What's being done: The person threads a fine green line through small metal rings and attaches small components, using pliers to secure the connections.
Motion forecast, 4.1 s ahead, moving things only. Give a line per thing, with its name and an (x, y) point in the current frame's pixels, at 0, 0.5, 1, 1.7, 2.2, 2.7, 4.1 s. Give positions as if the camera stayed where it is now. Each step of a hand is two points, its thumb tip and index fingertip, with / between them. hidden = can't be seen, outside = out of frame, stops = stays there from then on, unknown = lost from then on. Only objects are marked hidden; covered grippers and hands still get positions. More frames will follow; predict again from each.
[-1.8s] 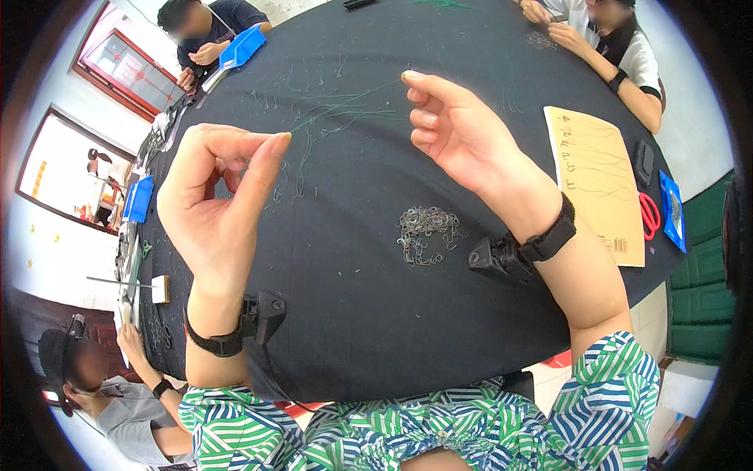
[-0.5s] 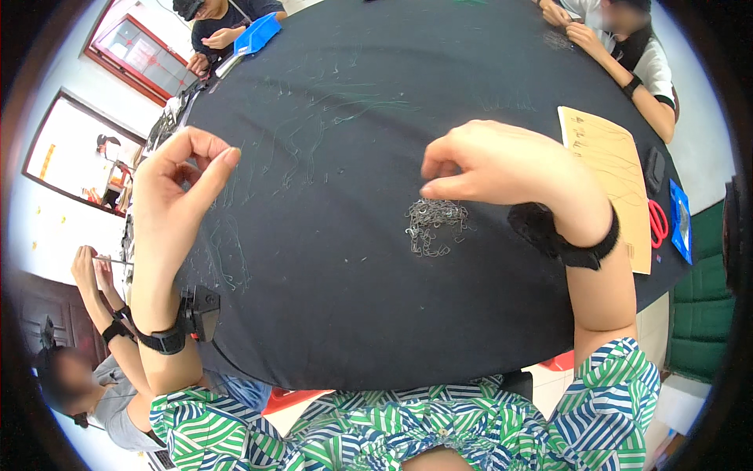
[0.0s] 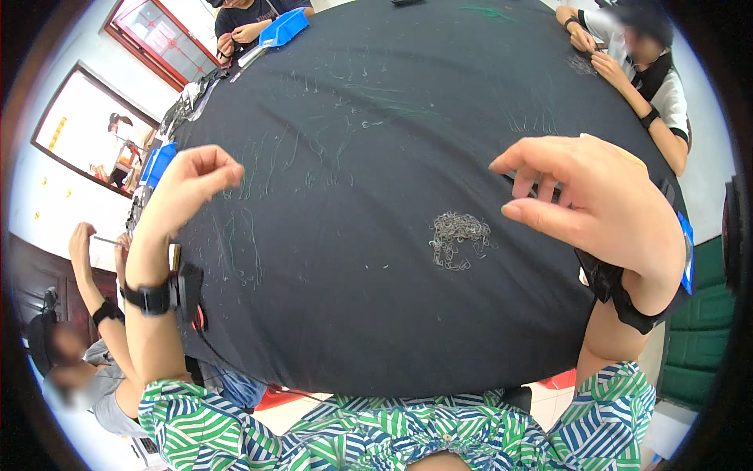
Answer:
fine green line: hidden hidden hidden (504, 128) (512, 122) (510, 134) (448, 151)
left hand: (237, 169)/(233, 175) (237, 92)/(229, 97) (264, 131)/(253, 134) (457, 288)/(453, 259) (461, 306)/(457, 273) (453, 304)/(450, 270) (434, 153)/(427, 156)
right hand: (524, 205)/(520, 170) (498, 199)/(500, 172) (549, 154)/(545, 140) (526, 142)/(522, 134) (525, 172)/(526, 163) (524, 171)/(524, 165) (456, 147)/(459, 156)

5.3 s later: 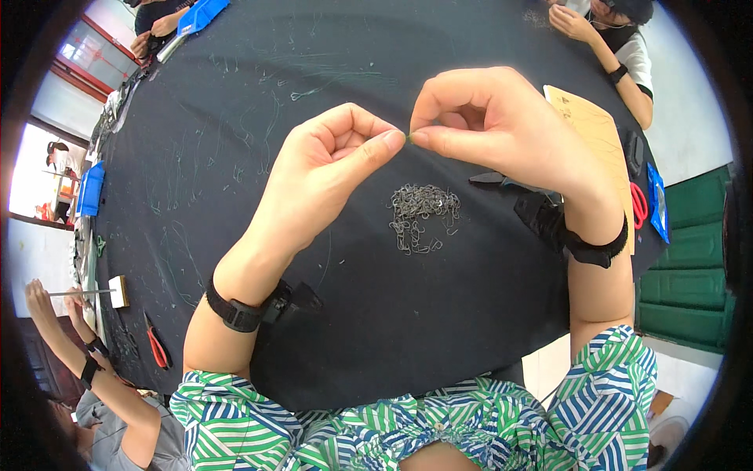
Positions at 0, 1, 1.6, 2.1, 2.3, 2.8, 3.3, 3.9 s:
fine green line: (407, 137) (400, 132) (411, 139) (397, 126) (392, 123) (400, 123) (406, 128) (404, 140)
small metal clasp: hidden hidden (413, 142) (390, 121) (387, 118) (393, 126) (401, 132) (401, 143)
left hand: (398, 139)/(396, 141) (396, 133)/(396, 137) (400, 139)/(404, 145) (380, 123)/(389, 129) (378, 120)/(387, 124) (381, 121)/(389, 134) (388, 128)/(399, 141) (392, 135)/(401, 150)
right hand: (430, 140)/(434, 135) (465, 208)/(468, 209) (424, 151)/(429, 151) (412, 132)/(423, 135) (407, 135)/(415, 132) (427, 121)/(429, 115) (425, 132)/(430, 126) (422, 139)/(427, 135)

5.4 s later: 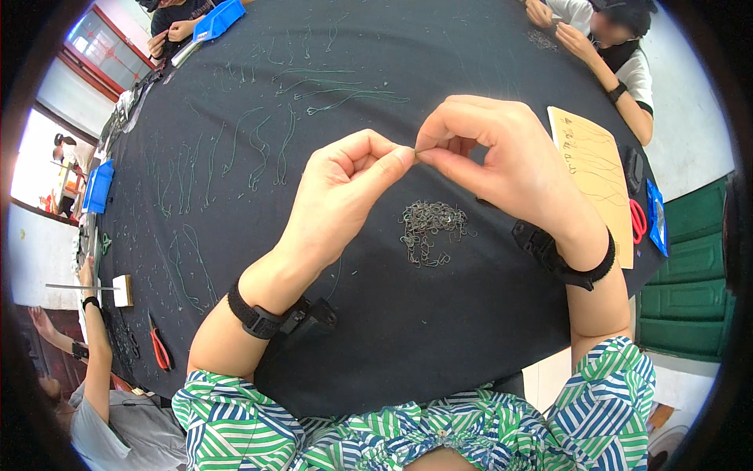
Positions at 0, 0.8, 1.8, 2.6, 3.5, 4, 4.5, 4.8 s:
fine green line: (416, 153) (416, 149) (432, 124) (431, 109) (422, 151) stops
small metal clasp: (415, 158) (414, 152) (381, 123) (414, 155) stops
left hand: (406, 152)/(409, 165) (407, 151)/(406, 157) (372, 120)/(375, 126) (402, 152)/(398, 155) (410, 157)/(410, 153) (402, 158)/(400, 160) (407, 158)/(411, 152) (407, 157)/(410, 151)
right hand: (433, 152)/(436, 147) (435, 152)/(435, 140) (506, 73)/(497, 102) (468, 109)/(457, 93) (441, 147)/(442, 140) stops

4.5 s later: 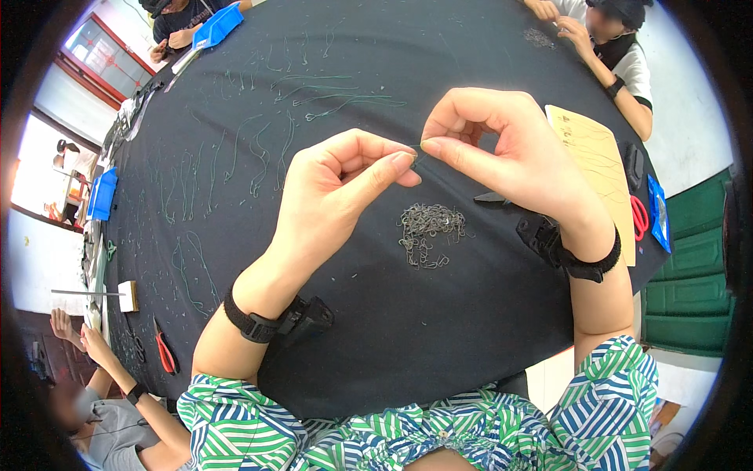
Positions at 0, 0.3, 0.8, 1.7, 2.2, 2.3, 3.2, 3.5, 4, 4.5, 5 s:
fine green line: (419, 148) (419, 151) (419, 158) (409, 156) (402, 164) (402, 164) (385, 153) (383, 154) (400, 156) (382, 153) (391, 166)
small metal clasp: (414, 159) (413, 160) (415, 163) (406, 158) (400, 159) (402, 159) (382, 140) (382, 142) (392, 153) (380, 141) (383, 147)
left hand: (404, 162)/(407, 156) (403, 160)/(406, 155) (404, 163)/(406, 159) (396, 156)/(398, 160) (392, 160)/(389, 164) (394, 158)/(391, 162) (375, 145)/(373, 150) (376, 142)/(374, 147) (383, 155)/(373, 160) (374, 145)/(367, 152) (373, 148)/(365, 152)
right hand: (436, 144)/(439, 142) (438, 149)/(441, 143) (438, 158)/(439, 152) (428, 163)/(431, 161) (424, 167)/(416, 153) (418, 165)/(407, 161) (390, 163)/(397, 170) (395, 168)/(398, 176) (414, 144)/(419, 133) (385, 165)/(402, 171) (406, 156)/(411, 148)

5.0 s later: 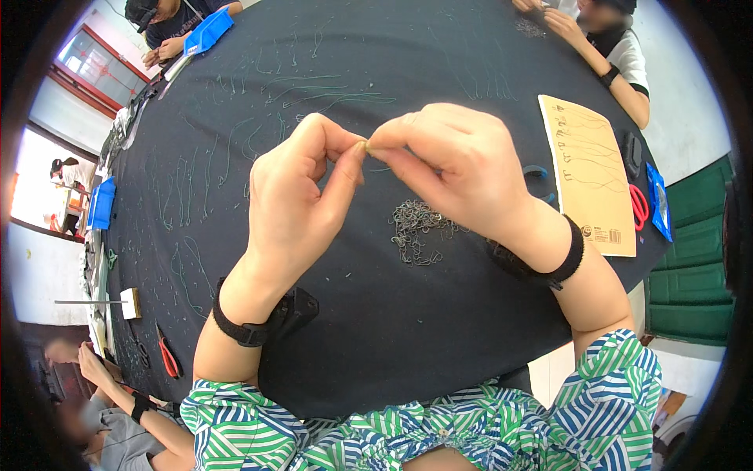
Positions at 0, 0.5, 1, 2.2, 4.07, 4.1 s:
fine green line: (374, 165) (385, 171) (367, 171) (392, 164) (390, 156) (389, 156)
small metal clasp: (366, 146) (378, 152) (364, 140) (385, 149) stops
left hand: (356, 148)/(349, 152) (364, 153)/(357, 156) (352, 144)/(346, 151) (366, 149)/(359, 153) stops
right hand: (388, 154)/(393, 146) (377, 142)/(377, 148) (381, 168)/(385, 164) (393, 131)/(396, 130) (391, 132)/(390, 133) (389, 131)/(388, 133)

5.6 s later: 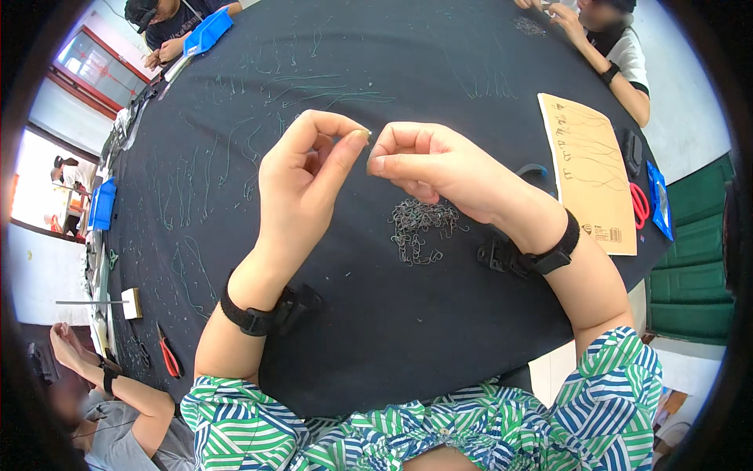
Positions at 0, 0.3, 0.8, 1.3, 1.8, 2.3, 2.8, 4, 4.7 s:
fine green line: (369, 144) (366, 139) (369, 140) (350, 186) (351, 196) (361, 144) (388, 175) (383, 161) (390, 163)
small metal clasp: (368, 133) (363, 133) (364, 133) (339, 116) (344, 127) (362, 139) (388, 171) (382, 158) (389, 159)
black and blue pliers: (529, 177) (529, 177) (529, 177) (529, 177) (529, 177) (513, 185) (501, 191) (443, 159) (443, 167)
left hand: (357, 140)/(356, 137) (353, 133)/(357, 135) (356, 133)/(360, 135) (325, 117)/(338, 124) (330, 124)/(343, 127) (346, 131)/(348, 143) (382, 167)/(378, 178) (374, 156)/(373, 166) (382, 159)/(379, 168)
right hand: (374, 162)/(378, 171) (380, 132)/(374, 136) (389, 150)/(391, 146) (383, 241)/(386, 233) (383, 262)/(385, 261) (446, 185)/(450, 148) (510, 201)/(517, 188) (462, 177)/(474, 176) (466, 202)/(486, 180)

